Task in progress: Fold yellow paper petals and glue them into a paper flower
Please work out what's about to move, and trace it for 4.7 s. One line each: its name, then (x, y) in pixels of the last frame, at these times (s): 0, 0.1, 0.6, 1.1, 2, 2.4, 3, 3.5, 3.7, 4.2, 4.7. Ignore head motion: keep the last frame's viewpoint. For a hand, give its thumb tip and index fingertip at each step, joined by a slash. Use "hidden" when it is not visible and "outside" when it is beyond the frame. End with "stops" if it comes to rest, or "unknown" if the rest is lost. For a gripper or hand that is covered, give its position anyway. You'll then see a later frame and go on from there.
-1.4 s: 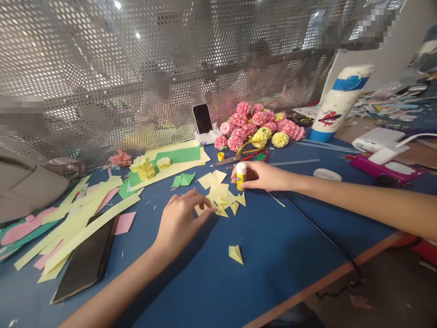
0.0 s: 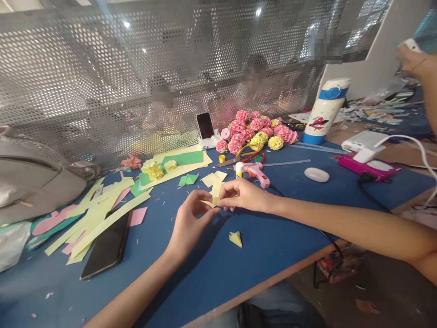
single folded yellow paper petal: (215, 202) (217, 204) (218, 207) (217, 210) (218, 209) (219, 210) (218, 207) (220, 211) (220, 212) (221, 212) (219, 209)
left hand: (220, 207)/(214, 199) (221, 207)/(218, 204) (223, 208)/(222, 211) (223, 208)/(221, 212) (223, 209)/(222, 211) (223, 210)/(223, 213) (218, 206)/(217, 206) (219, 208)/(211, 206) (219, 209)/(211, 207) (221, 210)/(214, 209) (214, 206)/(214, 212)
right hand: (215, 206)/(220, 206) (215, 207)/(220, 210) (222, 206)/(221, 206) (222, 210)/(223, 212) (217, 209)/(222, 208) (217, 212)/(224, 208) (218, 211)/(223, 206) (219, 216)/(221, 213) (219, 216)/(222, 213) (219, 217)/(224, 213) (218, 209)/(220, 208)

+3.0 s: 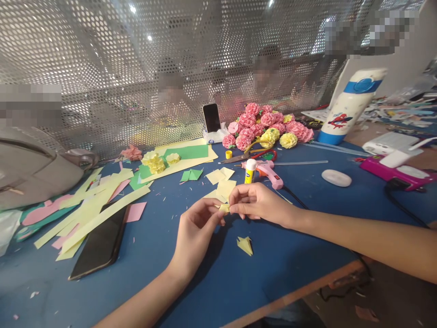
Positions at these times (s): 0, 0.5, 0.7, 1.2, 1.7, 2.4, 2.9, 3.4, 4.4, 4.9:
single folded yellow paper petal: (225, 208) (227, 212) (227, 213) (228, 213) (225, 209) (228, 215) (229, 222) (231, 223) (231, 222) (234, 218)
left hand: (227, 208)/(225, 208) (229, 211)/(219, 208) (228, 211)/(219, 209) (230, 212)/(221, 210) (223, 207)/(222, 214) (226, 215)/(225, 218) (232, 214)/(231, 218) (234, 215)/(227, 207) (230, 211)/(226, 197) (234, 219)/(235, 206)
right hand: (227, 214)/(232, 208) (228, 220)/(229, 215) (228, 220)/(230, 216) (228, 220)/(232, 216) (227, 211)/(229, 210) (228, 221)/(232, 214) (233, 219)/(232, 220) (230, 218)/(231, 218) (233, 218)/(229, 222) (235, 218)/(235, 219)

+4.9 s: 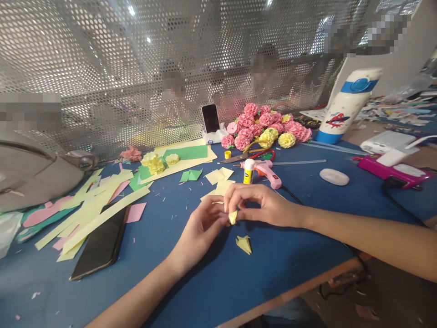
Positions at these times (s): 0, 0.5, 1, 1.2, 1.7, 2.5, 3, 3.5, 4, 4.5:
folded yellow paper petal cluster: (244, 243) (232, 227) (214, 215) (213, 215) (216, 218) (220, 216) (223, 214) (226, 214) (227, 217) (228, 209)
single folded yellow paper petal: (233, 217) (233, 207) (230, 208) (229, 210) (225, 218) (226, 217) (226, 215) (228, 216) (229, 218) (230, 210)
left hand: (232, 218)/(233, 205) (238, 233)/(237, 227) (221, 216)/(222, 211) (213, 215)/(222, 211) (213, 216)/(222, 200) (212, 214)/(222, 196) (218, 215)/(225, 197) (221, 217)/(228, 199) (223, 221)/(231, 200) (223, 224)/(231, 196)
right hand: (233, 217)/(233, 218) (234, 209)/(234, 209) (231, 210)/(230, 210) (231, 211)/(229, 211) (227, 224)/(229, 217) (226, 224)/(239, 220) (225, 218)/(235, 225) (227, 220)/(232, 230) (226, 223)/(231, 232) (225, 218)/(239, 217)

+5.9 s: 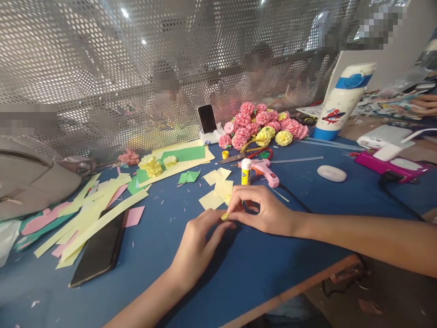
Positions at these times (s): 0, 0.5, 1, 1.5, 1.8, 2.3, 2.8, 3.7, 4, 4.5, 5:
folded yellow paper petal cluster: (225, 217) (223, 217) (223, 216) (227, 217) (228, 218) (227, 224) (229, 231) (232, 232) (232, 225) (228, 216) (228, 218)
left hand: (230, 223)/(238, 221) (236, 219)/(244, 232) (236, 219)/(244, 232) (234, 219)/(234, 240) (229, 219)/(233, 237) (227, 221)/(221, 241) (227, 223)/(223, 244) (232, 225)/(226, 244) (231, 221)/(231, 241) (228, 218)/(231, 238) (227, 218)/(230, 238)
right hand: (228, 216)/(232, 217) (229, 218)/(230, 216) (234, 222)/(231, 222) (227, 213)/(230, 215) (226, 216)/(228, 216) (230, 222)/(231, 222) (232, 229)/(233, 231) (228, 229)/(233, 229) (226, 220)/(228, 220) (226, 227)/(229, 213) (231, 230)/(230, 216)

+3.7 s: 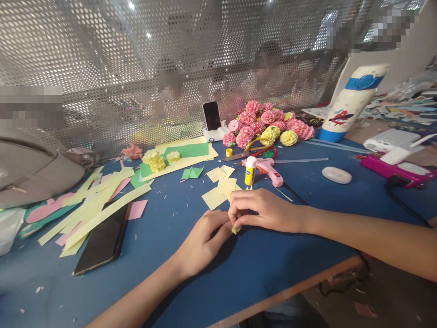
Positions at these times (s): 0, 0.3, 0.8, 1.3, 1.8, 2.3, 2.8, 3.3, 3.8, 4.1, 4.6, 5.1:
folded yellow paper petal cluster: (236, 229) (236, 222) (232, 213) (232, 214) (231, 215) (231, 211) (228, 215) (227, 214) (229, 215) (229, 216) (227, 212) (230, 216)
left hand: (237, 221)/(230, 240) (236, 217)/(234, 237) (233, 214)/(235, 235) (232, 214)/(234, 234) (234, 216)/(231, 242) (233, 213)/(235, 233) (237, 219)/(243, 233) (235, 215)/(238, 236) (235, 216)/(235, 241) (235, 215)/(235, 240) (232, 213)/(235, 232) (234, 216)/(235, 233)
right hand: (232, 226)/(236, 225) (231, 216)/(232, 217) (231, 223)/(233, 210) (235, 226)/(234, 212) (231, 220)/(236, 215) (231, 208)/(233, 209) (234, 214)/(231, 212) (237, 220)/(233, 217) (238, 218)/(235, 217) (239, 220)/(239, 221) (237, 211)/(236, 214) (231, 219)/(238, 213)

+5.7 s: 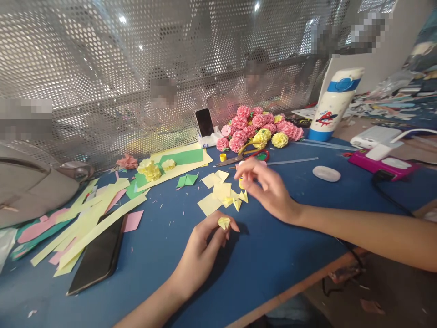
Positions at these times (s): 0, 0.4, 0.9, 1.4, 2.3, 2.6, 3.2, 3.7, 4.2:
yellow glue stick: (242, 177) (241, 175) (241, 189) (239, 213) (235, 230) (237, 229) (245, 226) (247, 228) (265, 239)
folded yellow paper petal cluster: (224, 223) (210, 212) (212, 210) (216, 213) (218, 213) (218, 212) (217, 213) (218, 214) (215, 219)
left hand: (229, 221)/(237, 233) (215, 212)/(224, 223) (217, 212)/(225, 217) (224, 216)/(222, 237) (226, 217)/(223, 236) (225, 216)/(223, 237) (224, 216)/(222, 236) (223, 217)/(220, 240) (219, 219)/(230, 226)
right hand: (240, 181)/(240, 180) (238, 179)/(231, 168) (238, 194)/(232, 181) (235, 227)/(230, 214) (236, 230)/(224, 228) (238, 229)/(226, 227) (240, 235)/(232, 227) (243, 236)/(234, 229) (255, 250)/(251, 234)

